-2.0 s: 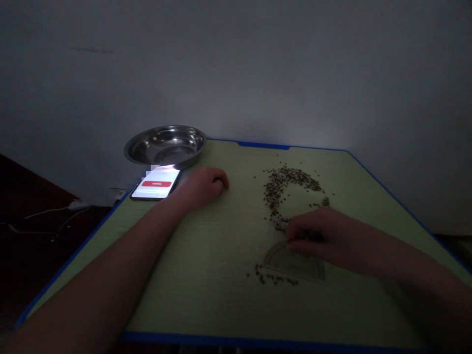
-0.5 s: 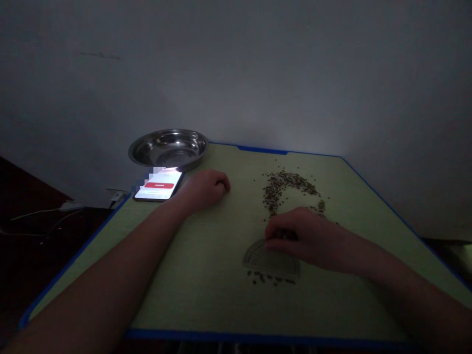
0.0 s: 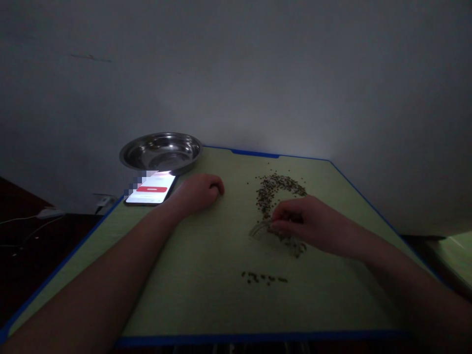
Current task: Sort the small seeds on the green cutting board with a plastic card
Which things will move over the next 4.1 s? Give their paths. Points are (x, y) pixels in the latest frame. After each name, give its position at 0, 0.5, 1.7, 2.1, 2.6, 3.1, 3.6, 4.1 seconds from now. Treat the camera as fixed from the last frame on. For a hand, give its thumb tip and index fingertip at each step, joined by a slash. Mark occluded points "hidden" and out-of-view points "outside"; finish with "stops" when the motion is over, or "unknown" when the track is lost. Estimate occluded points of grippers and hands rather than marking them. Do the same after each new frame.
clear plastic protractor: (268, 237) (262, 239) (314, 254) (279, 245) (266, 275) (266, 277) (269, 302) (275, 311)
small cluster of dark seeds: (263, 278) (263, 278) (263, 278) (263, 278) (266, 292) (268, 305) (271, 325) hidden
right hand: (272, 225)/(276, 231) (262, 226)/(265, 230) (309, 238)/(311, 244) (283, 232)/(284, 237) (260, 260)/(257, 263) (261, 261)/(258, 264) (261, 286)/(258, 287) (265, 293)/(264, 300)

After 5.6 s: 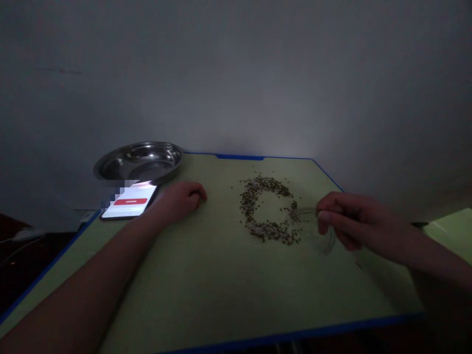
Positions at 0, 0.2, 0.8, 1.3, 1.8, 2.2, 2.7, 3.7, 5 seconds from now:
clear plastic protractor: (316, 231) (316, 238) (259, 224) (293, 170) (290, 176) (270, 167) (251, 169) (220, 185) (229, 247)
pile of small seeds: (267, 210) (269, 208) (267, 196) (260, 194) stops
left hand: (195, 199)/(205, 201) (194, 199)/(203, 201) (194, 195)/(201, 201) (192, 197)/(200, 203) (192, 197)/(200, 203) (193, 198)/(200, 204) (192, 198)/(201, 204) (187, 186)/(198, 187) (191, 186)/(200, 188)
right hand: (318, 215)/(322, 227) (313, 226)/(315, 233) (265, 217)/(262, 219) (290, 161)/(291, 165) (287, 173)/(289, 175) (269, 167)/(272, 167) (250, 165)/(252, 163) (222, 179)/(223, 181) (226, 237)/(222, 237)

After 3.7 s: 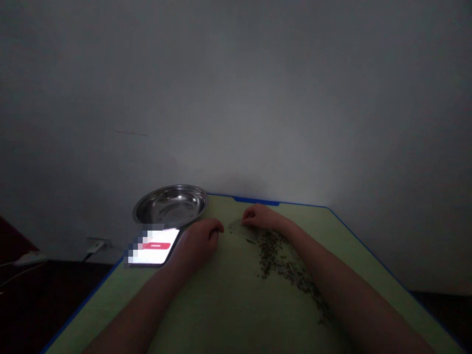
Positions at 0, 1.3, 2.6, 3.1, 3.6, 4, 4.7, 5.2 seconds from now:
clear plastic protractor: (240, 230) (256, 316) outside (291, 312) (280, 318) (278, 297) (275, 307) (279, 309)
small cluster of dark seeds: hidden (267, 348) outside outside stops
right hand: (244, 224)/(244, 225) (253, 302)/(248, 301) (254, 347)/(248, 347) (288, 297)/(287, 301) (278, 303)/(277, 305) (280, 285)/(281, 289) (280, 296)/(282, 299) (280, 296)/(279, 300)

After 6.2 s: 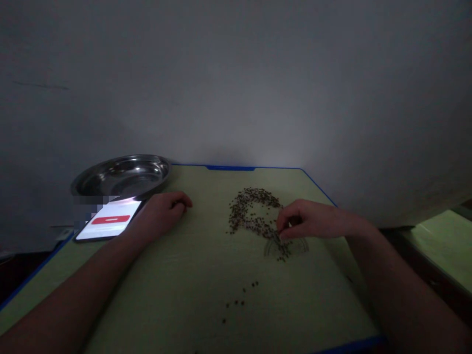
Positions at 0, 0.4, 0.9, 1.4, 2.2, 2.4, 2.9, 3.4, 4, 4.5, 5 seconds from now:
clear plastic protractor: (285, 246) (275, 232) (232, 237) (280, 215) (287, 210) (297, 226) (276, 212) (216, 204) (259, 178) (236, 185) (271, 194)
pile of small seeds: (257, 216) (259, 213) (257, 203) (261, 212) (259, 207) (258, 207) (257, 208) (262, 203) (259, 208) (257, 208) (261, 209)
right hand: (283, 239)/(283, 241) (273, 224)/(274, 226) (234, 228)/(237, 230) (275, 206)/(278, 211) (286, 205)/(286, 208) (301, 224)/(300, 224) (276, 203)/(278, 203) (218, 192)/(222, 198) (262, 173)/(265, 182) (239, 183)/(240, 179) (275, 190)/(273, 195)

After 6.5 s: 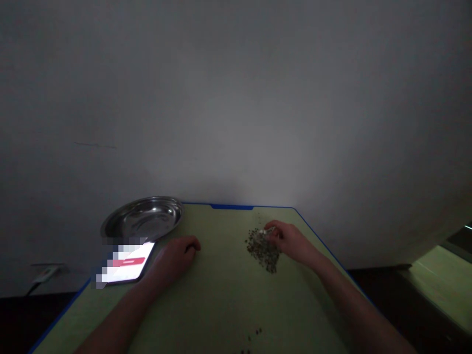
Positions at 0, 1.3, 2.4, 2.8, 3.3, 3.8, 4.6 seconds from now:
clear plastic protractor: (265, 245) (281, 221) outside outside (273, 307) (276, 346) outside
small cluster of dark seeds: (252, 340) (252, 340) (247, 350) (245, 353) (262, 352) outside outside
right hand: (270, 235)/(265, 231) (285, 221)/(283, 219) outside outside (278, 298)/(271, 294) (274, 332)/(264, 328) outside

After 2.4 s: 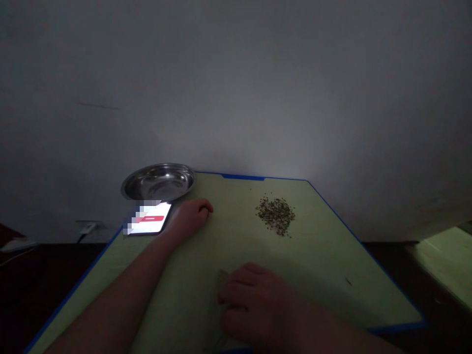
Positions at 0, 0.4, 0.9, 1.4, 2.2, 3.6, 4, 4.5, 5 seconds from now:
clear plastic protractor: (223, 307) (258, 299) (281, 260) (282, 289) (274, 315) (282, 286) (288, 280) (296, 290) (299, 283)
small cluster of dark seeds: (257, 289) (255, 291) (269, 292) (279, 304) (267, 332) hidden hidden hidden hidden
right hand: (221, 325)/(226, 328) (267, 307)/(274, 319) (287, 253)/(279, 250) (281, 279)/(271, 276) (274, 302)/(262, 301) (292, 281)/(291, 289) (294, 275)/(295, 286) (300, 274)/(300, 284) (301, 273)/(301, 285)

